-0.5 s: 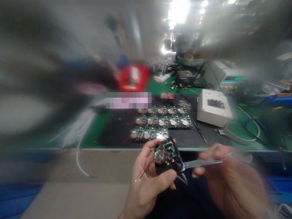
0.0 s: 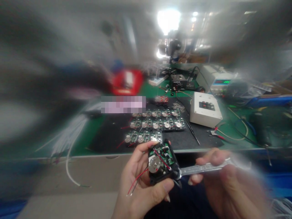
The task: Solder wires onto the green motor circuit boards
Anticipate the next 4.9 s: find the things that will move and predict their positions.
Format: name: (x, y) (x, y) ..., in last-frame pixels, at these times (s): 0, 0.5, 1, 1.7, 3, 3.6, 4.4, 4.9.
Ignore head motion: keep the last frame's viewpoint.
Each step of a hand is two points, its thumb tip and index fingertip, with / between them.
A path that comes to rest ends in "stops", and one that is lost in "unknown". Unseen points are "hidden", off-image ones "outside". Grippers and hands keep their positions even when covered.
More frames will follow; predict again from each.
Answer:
green motor circuit board in black housing with wires: (162, 162) (142, 158) (162, 148) (175, 141) (174, 143) stops
silver open-end wrench: (212, 167) (238, 161) (212, 135) (206, 133) stops
black-handled soldering iron: (193, 74) (193, 74) (193, 74) (193, 74) (193, 74) (193, 74) (193, 74) (203, 97)
left hand: (175, 178)/(156, 145) (162, 183)/(136, 139) unknown
right hand: (223, 162)/(214, 164) (247, 161)/(233, 156) (213, 138)/(213, 135) (178, 152)/(179, 140) (178, 155)/(184, 140) unknown

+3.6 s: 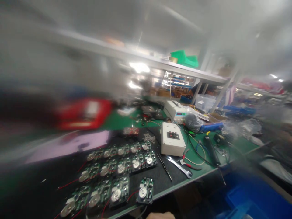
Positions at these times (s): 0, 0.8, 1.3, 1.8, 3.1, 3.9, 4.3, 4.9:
black-handled soldering iron: (159, 109) (159, 109) (169, 129) (188, 165) (181, 177) (180, 174) stops
thin silver solder wire: hidden hidden hidden outside (118, 215) (118, 215) (119, 215) outside

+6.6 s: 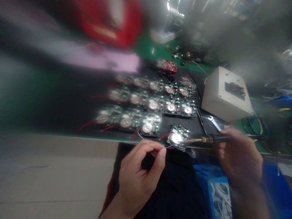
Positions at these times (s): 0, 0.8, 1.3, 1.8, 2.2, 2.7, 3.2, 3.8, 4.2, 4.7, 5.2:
black-handled soldering iron: (219, 139) (216, 118) (203, 124) (202, 124) (201, 124) (209, 125) (225, 123) (232, 130) (223, 133) (220, 135) (219, 136)
thin silver solder wire: (153, 146) (130, 86) hidden hidden hidden hidden hidden hidden hidden hidden hidden
right hand: (237, 134)/(226, 134) (204, 155)/(219, 136) (181, 152)/(196, 137) (181, 151)/(195, 137) (180, 150)/(194, 137) (185, 155)/(204, 138) (233, 151)/(229, 138) (262, 140)/(247, 127) (243, 127)/(229, 126) (239, 128)/(226, 128) (240, 129)/(225, 129)

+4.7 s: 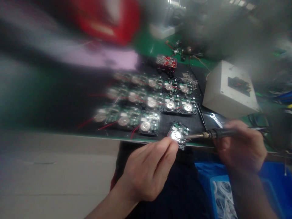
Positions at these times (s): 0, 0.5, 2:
black-handled soldering iron: (221, 133) (220, 134) (221, 120)
left hand: (171, 156)/(177, 144) (171, 155)/(177, 144) (152, 146)/(157, 138)
right hand: (242, 126)/(228, 126) (244, 127)/(227, 127) (213, 159)/(227, 139)

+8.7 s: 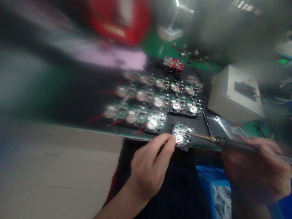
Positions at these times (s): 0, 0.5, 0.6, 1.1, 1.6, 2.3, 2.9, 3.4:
black-handled soldering iron: hidden (235, 144) (229, 140) (210, 126) (205, 127) (205, 128) (205, 130) (209, 128)
left hand: (169, 148)/(176, 137) (168, 148)/(175, 138) (168, 148)/(175, 137) (168, 148)/(174, 138) (166, 145)/(173, 137) (174, 158)/(182, 157) (171, 151)/(169, 147) (172, 151)/(177, 142)

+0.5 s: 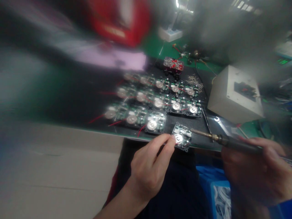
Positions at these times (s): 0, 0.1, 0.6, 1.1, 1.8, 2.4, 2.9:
black-handled soldering iron: (235, 144) (229, 140) (210, 126) (205, 128) (205, 128) (205, 131) (209, 129)
left hand: (168, 148)/(175, 138) (168, 148)/(175, 138) (168, 148)/(174, 138) (166, 145)/(173, 138) (174, 158)/(181, 157) (171, 152)/(168, 147) (172, 152)/(177, 143)

